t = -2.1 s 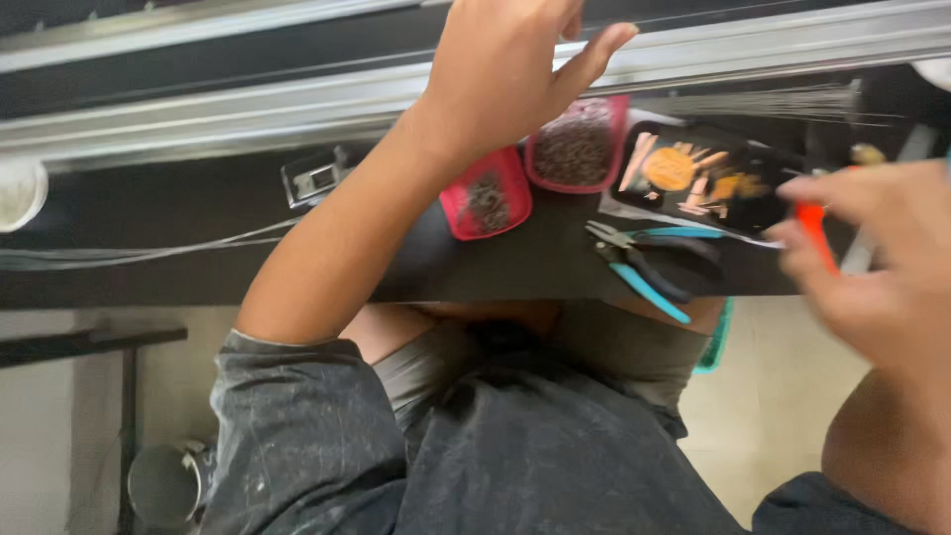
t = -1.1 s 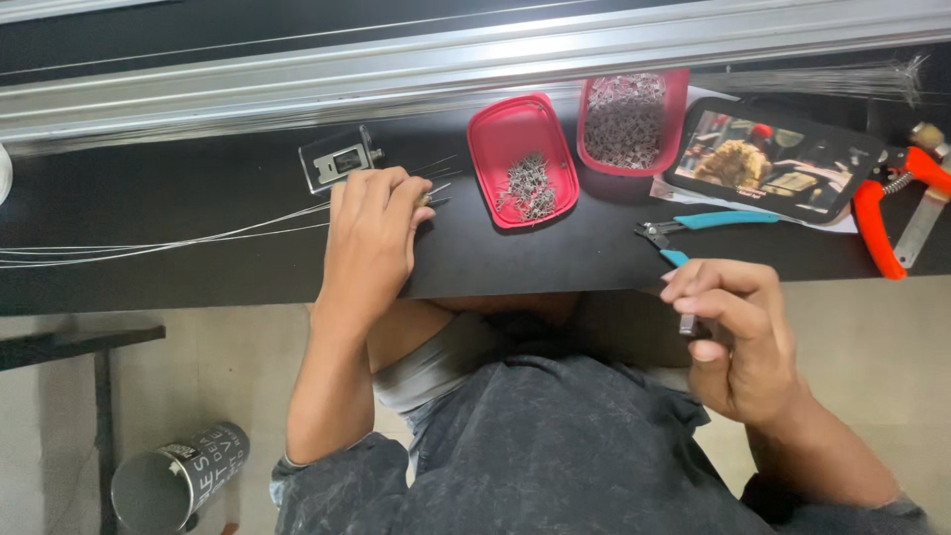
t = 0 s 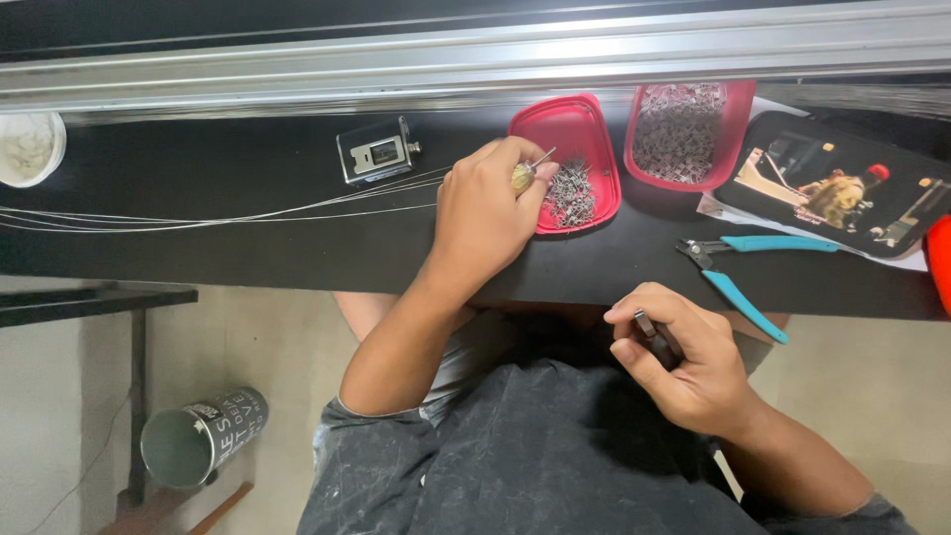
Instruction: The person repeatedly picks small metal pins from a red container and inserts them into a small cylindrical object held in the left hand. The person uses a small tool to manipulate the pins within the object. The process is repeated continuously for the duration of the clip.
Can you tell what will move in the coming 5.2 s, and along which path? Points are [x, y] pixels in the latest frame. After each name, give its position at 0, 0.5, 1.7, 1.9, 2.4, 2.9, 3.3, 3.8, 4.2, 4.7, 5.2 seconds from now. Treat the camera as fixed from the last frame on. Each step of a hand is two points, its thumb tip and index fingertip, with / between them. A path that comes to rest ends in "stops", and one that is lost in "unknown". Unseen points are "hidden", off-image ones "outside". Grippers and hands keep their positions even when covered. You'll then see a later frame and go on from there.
wooden-handled awl: [525, 175] [499, 189] [567, 304] [561, 285] [561, 287] [556, 285] [555, 294] [556, 291] stops
black-handled pliers: [654, 337] [657, 290] [679, 278] [678, 277] [614, 280] [611, 285] [602, 288] [608, 283] [613, 286] [622, 287] [614, 289]
small metal pin: hidden hidden [613, 291] [606, 263] [600, 264] [594, 262] [592, 267] [597, 267] [603, 270] stops
left hand: [542, 180]/[541, 166] [548, 170]/[551, 172] [602, 302]/[617, 281] [586, 273]/[598, 251] [585, 274]/[598, 251] [573, 272]/[586, 254] [575, 282]/[582, 253] [580, 285]/[593, 265] [585, 291]/[594, 263] stops
right hand: [618, 340]/[611, 323] [636, 290]/[621, 287] [625, 290]/[633, 257] [656, 295]/[649, 237] [626, 283]/[597, 265] [627, 290]/[592, 269] [613, 304]/[591, 274] [619, 298]/[603, 282] [624, 301]/[604, 285] [631, 301]/[609, 292] [627, 302]/[611, 308]

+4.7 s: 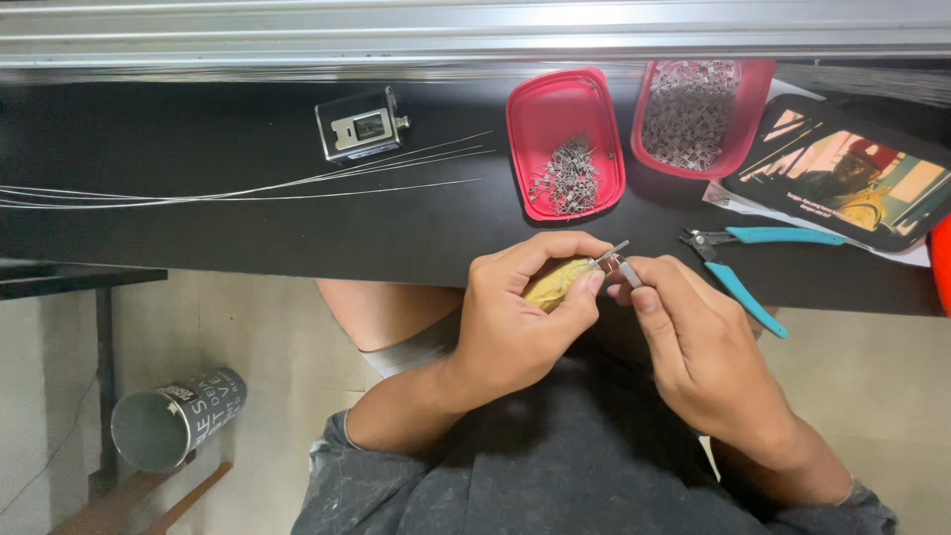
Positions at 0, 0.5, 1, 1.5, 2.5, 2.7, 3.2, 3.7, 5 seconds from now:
wooden-handled awl: [563, 281] [569, 286] [561, 266] [610, 130] [582, 278] [595, 286] [582, 301] [569, 296] [585, 281]
black-handled pliers: [630, 278] [621, 280] [663, 280] [670, 294] [703, 272] [744, 277] [709, 277] [624, 281] [620, 281]
small metal pin: hidden hidden hidden hidden [641, 264] [677, 268] [642, 280] [616, 265] [611, 261]
left hand: [593, 277]/[605, 252] [595, 283]/[607, 259] [593, 267]/[606, 249] [607, 144]/[591, 146] [636, 260]/[638, 260] [647, 292]/[657, 250] [614, 295]/[637, 275] [594, 284]/[610, 259] [593, 276]/[604, 255]
right hand: [640, 294]/[614, 282] [634, 295]/[616, 300] [673, 299]/[641, 298] [684, 307]/[645, 312] [646, 263]/[648, 260] [673, 266]/[676, 260] [647, 288]/[675, 240] [638, 298]/[616, 271] [632, 298]/[613, 277]

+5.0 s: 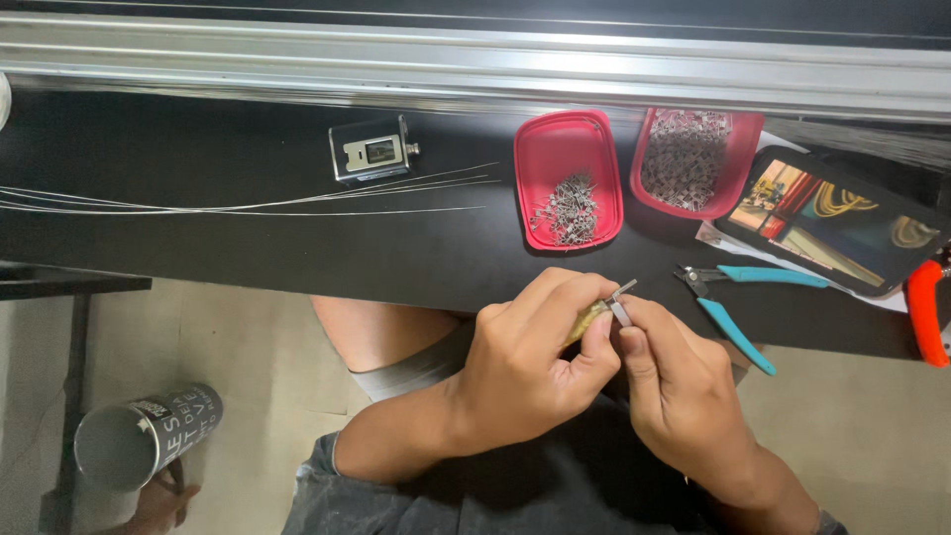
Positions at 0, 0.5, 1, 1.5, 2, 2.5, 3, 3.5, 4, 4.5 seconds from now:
wooden-handled awl: [590, 317] [577, 321] [577, 316] [549, 171] [524, 183] [562, 301] [569, 323] [580, 341] [563, 328] [568, 325]
black-handled pliers: [620, 317] [622, 317] [629, 312] [625, 335] [638, 328] [704, 314] [717, 311] [705, 328] [627, 313] [629, 310]
small metal pin: hidden hidden hidden hidden hidden [630, 301] [637, 308] [635, 324] [615, 305] [616, 303]
left hand: [597, 313]/[609, 293] [601, 321]/[612, 297] [601, 317]/[614, 296] [571, 189]/[575, 157] [563, 183]/[561, 191] [609, 297]/[613, 302] [628, 325]/[627, 293] [613, 338]/[634, 318] [598, 318]/[613, 296] [590, 309]/[613, 287]
right hand: [631, 334]/[612, 312] [636, 334]/[613, 321] [639, 326]/[616, 337] [639, 352]/[607, 353] [624, 339]/[614, 339] [631, 305]/[645, 293] [648, 303]/[653, 300] [641, 316]/[644, 311] [641, 333]/[621, 297] [639, 328]/[608, 306]

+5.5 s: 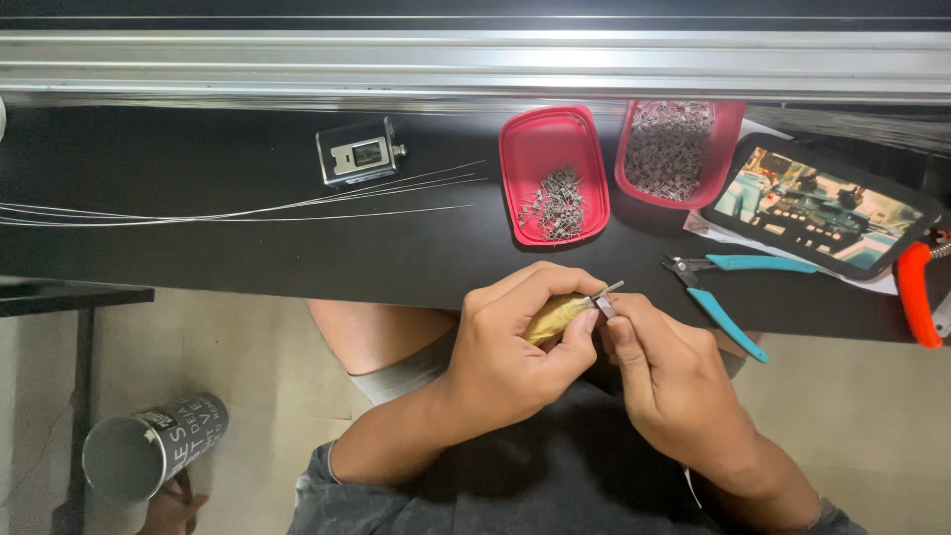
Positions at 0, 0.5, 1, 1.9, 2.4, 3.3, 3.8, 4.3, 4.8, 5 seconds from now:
wooden-handled awl: [562, 314] [563, 303] [511, 196] [561, 314] [565, 338] [565, 323] [566, 322] [561, 317] [575, 323] [570, 322]
black-handled pliers: [606, 309] [627, 306] [625, 322] [675, 297] [692, 316] [660, 309] [612, 317] [634, 314] [617, 316] [614, 314]
small metal pin: hidden hidden hidden [624, 312] [632, 316] [615, 302] [607, 301] stops
left hand: [583, 313]/[595, 289] [588, 301]/[601, 280] [520, 208]/[527, 186] [618, 314]/[617, 291] [599, 334]/[622, 314] [593, 318]/[606, 298] [589, 315]/[602, 298] [584, 312]/[595, 289] [586, 317]/[600, 300] [581, 313]/[593, 296]
right hand: [619, 324]/[597, 320] [640, 323]/[615, 317] [636, 340]/[605, 333] [634, 305]/[629, 297] [634, 308]/[632, 309] [650, 331]/[635, 288] [625, 332]/[609, 311] [638, 328]/[617, 304] [629, 332]/[606, 323] [626, 332]/[601, 322]

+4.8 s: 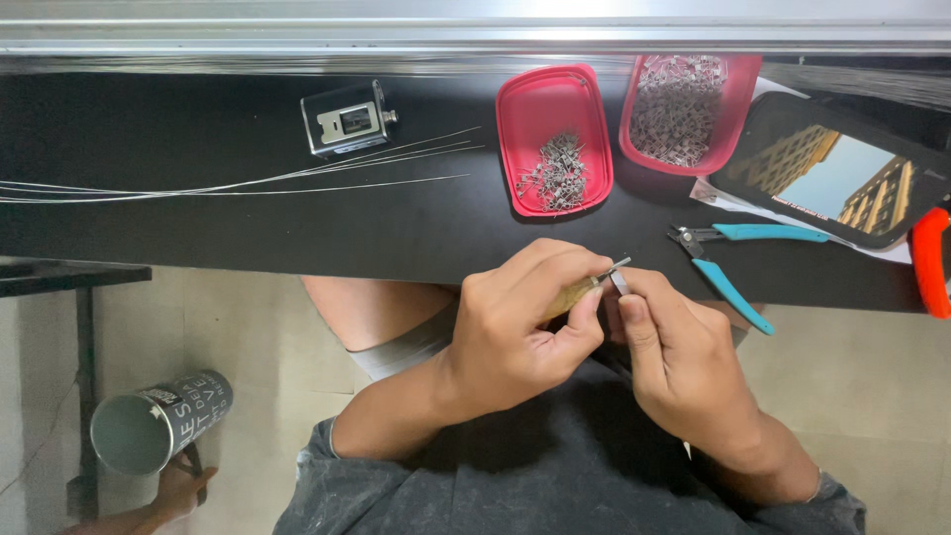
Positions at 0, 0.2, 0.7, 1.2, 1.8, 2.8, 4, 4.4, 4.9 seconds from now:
wooden-handled awl: [575, 293] [571, 291] [564, 300] [568, 302] [561, 287] [521, 156] [567, 308] [557, 299] [565, 298]
black-handled pliers: [620, 285] [616, 284] [609, 292] [612, 294] [630, 289] [629, 299] [691, 281] [640, 288] [614, 288]
small metal pin: hidden hidden hidden hidden hidden hidden [635, 285] [614, 276] [607, 273]
left hand: [587, 286]/[602, 268] [582, 282]/[594, 264] [582, 292]/[595, 272] [589, 298]/[600, 278] [589, 284]/[601, 264] [541, 158]/[537, 156] [603, 310]/[624, 282] [579, 294]/[595, 268] [573, 293]/[590, 271]
right hand: [631, 302]/[608, 293] [629, 302]/[602, 292] [620, 311]/[604, 296] [624, 311]/[610, 312] [645, 299]/[618, 301] [639, 312]/[612, 314] [646, 291]/[639, 274] [644, 306]/[619, 272] [625, 304]/[605, 283]

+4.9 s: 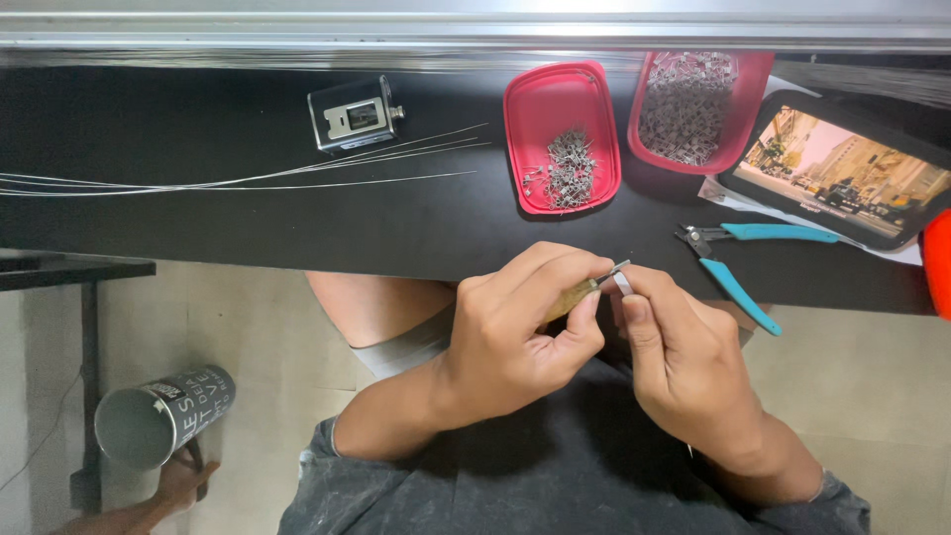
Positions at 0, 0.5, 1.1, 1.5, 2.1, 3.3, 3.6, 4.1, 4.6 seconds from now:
wooden-handled awl: [575, 294] [565, 298] [562, 296] [569, 299] [578, 300] [561, 276] [611, 130] [550, 133] [533, 213]
black-handled pliers: [623, 285] [615, 294] [615, 293] [619, 292] [618, 292] [644, 287] [610, 308] [609, 318] [695, 280]
small metal pin: [617, 270] [609, 278] [609, 280] [616, 280] [616, 280] [610, 250] hidden hidden hidden
left hand: [582, 290]/[601, 268] [589, 290]/[600, 268] [588, 294]/[606, 272] [593, 295]/[609, 274] [597, 300]/[608, 273] [588, 266]/[599, 242] [591, 168]/[619, 96] [544, 148]/[539, 141] [578, 199]/[577, 207]
right hand: [634, 301]/[614, 281] [629, 314]/[610, 290] [627, 309]/[610, 298] [629, 308]/[615, 302] [631, 308]/[612, 301] [653, 306]/[624, 305] [626, 323]/[599, 328] [615, 335]/[597, 338] [636, 267]/[642, 262]

